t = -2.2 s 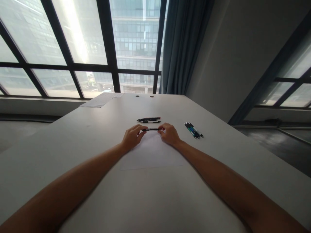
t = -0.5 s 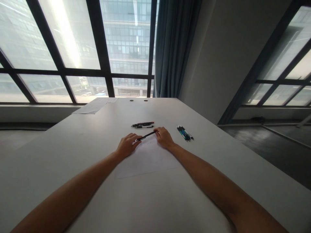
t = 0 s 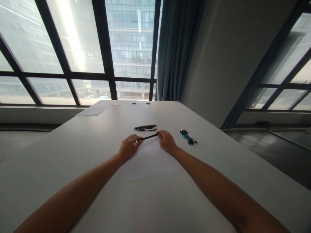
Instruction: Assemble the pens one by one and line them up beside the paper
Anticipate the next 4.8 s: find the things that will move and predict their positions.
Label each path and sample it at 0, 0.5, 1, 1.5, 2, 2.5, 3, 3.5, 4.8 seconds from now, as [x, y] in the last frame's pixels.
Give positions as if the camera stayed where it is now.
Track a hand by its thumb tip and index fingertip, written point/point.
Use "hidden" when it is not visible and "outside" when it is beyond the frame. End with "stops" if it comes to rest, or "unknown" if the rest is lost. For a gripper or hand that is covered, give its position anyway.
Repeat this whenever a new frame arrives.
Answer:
black pen barrel: [148, 137] [147, 135] [148, 136] [142, 140] [140, 141] [139, 141] stops
small pen tip cone: hidden hidden hidden hidden hidden [149, 139] [150, 140] [150, 140] [158, 133]
left hand: [143, 140]/[143, 139] [139, 138]/[139, 137] [138, 136]/[137, 143] [145, 142]/[146, 140] [142, 141]/[143, 142] [140, 141]/[141, 141] [141, 143]/[142, 142] stops
right hand: [159, 135]/[156, 134] [158, 134]/[155, 134] [159, 133]/[158, 138] [151, 135]/[152, 144] [149, 140]/[148, 142] [148, 141]/[148, 137] [149, 140]/[150, 141] [150, 141]/[150, 141] [159, 134]/[157, 134]

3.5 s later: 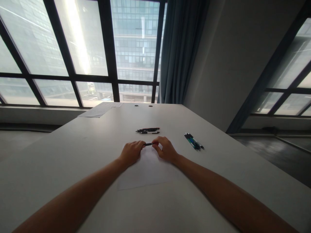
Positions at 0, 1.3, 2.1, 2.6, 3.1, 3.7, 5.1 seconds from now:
black pen barrel: [142, 145] [141, 147] [141, 148] [141, 147] [139, 145] [133, 145] [131, 148]
small pen tip cone: [153, 144] [161, 136] [163, 137] stops
tiny pen spring: hidden hidden hidden hidden hidden [151, 145] [162, 140]
right hand: [154, 145]/[153, 145] [163, 138]/[160, 137] [166, 139]/[162, 138] [168, 139]/[162, 134] [151, 144]/[150, 144] [152, 146]/[152, 147] [162, 139]/[163, 141]

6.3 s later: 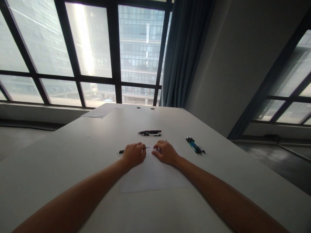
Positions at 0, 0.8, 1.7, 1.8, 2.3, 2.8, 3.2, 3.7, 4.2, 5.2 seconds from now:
black pen barrel: [132, 150] [133, 149] [132, 148] [132, 148] [132, 148] [134, 145] [142, 144] [151, 144] [153, 146] [149, 144]
thin ink refill: [147, 148] [150, 146] [153, 144] [153, 144] [160, 143] stops
left hand: [145, 149]/[145, 150] [147, 148]/[147, 148] [146, 146]/[145, 147] [146, 146]/[145, 147] [143, 147]/[146, 144] [141, 149]/[149, 139] [145, 149]/[154, 142] [147, 147]/[147, 145] [151, 150]/[152, 147] [144, 148]/[146, 141]
right hand: [153, 152]/[154, 150] [157, 145]/[156, 146] [159, 144]/[159, 145] [159, 144]/[160, 145] [165, 145]/[165, 145] [163, 142]/[162, 142] [153, 147]/[152, 144] [159, 142]/[158, 141] [160, 144]/[158, 142] [155, 148]/[155, 148]

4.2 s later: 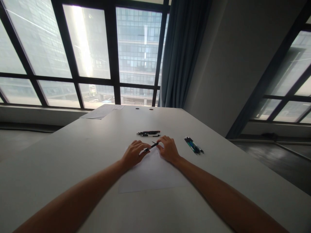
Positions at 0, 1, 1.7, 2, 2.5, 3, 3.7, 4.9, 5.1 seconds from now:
black pen barrel: [151, 147] [147, 145] [146, 147] [143, 147] [139, 146] [135, 145] [133, 146] [136, 147] [137, 147]
thin ink refill: [157, 144] [157, 144] [157, 144] [157, 144] [157, 145] [156, 141] [155, 142] [150, 147] [151, 147]
left hand: [150, 151]/[151, 148] [143, 148]/[145, 142] [144, 149]/[147, 146] [147, 149]/[151, 144] [144, 148]/[148, 146] [140, 147]/[145, 142] [143, 146]/[143, 143] [146, 149]/[147, 148] [146, 149]/[147, 148]
right hand: [158, 145]/[157, 143] [154, 149]/[154, 149] [154, 150]/[154, 150] [152, 147]/[151, 147] [161, 145]/[160, 146] [161, 141]/[159, 143] [161, 142]/[159, 144] [152, 149]/[151, 149] [153, 148]/[151, 148]

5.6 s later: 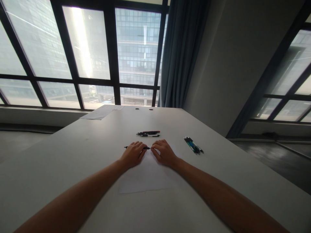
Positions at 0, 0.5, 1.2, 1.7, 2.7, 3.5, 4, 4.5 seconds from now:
right hand: [152, 149]/[151, 151] [151, 148]/[151, 151] [167, 142]/[167, 143] [166, 142]/[166, 145] [157, 147]/[155, 148] [155, 148]/[154, 149] [155, 148]/[154, 149] [153, 148]/[152, 150]

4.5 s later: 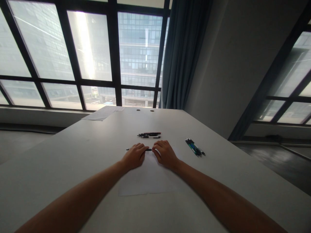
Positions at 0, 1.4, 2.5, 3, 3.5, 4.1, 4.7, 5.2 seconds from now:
small pen tip cone: hidden [159, 143] [154, 149] [153, 149] [153, 149] [151, 150] [152, 149] [154, 149]
right hand: [154, 149]/[153, 151] [162, 145]/[159, 144] [157, 150]/[155, 150] [156, 151]/[153, 151] [155, 151]/[153, 150] [151, 150]/[151, 151] stops

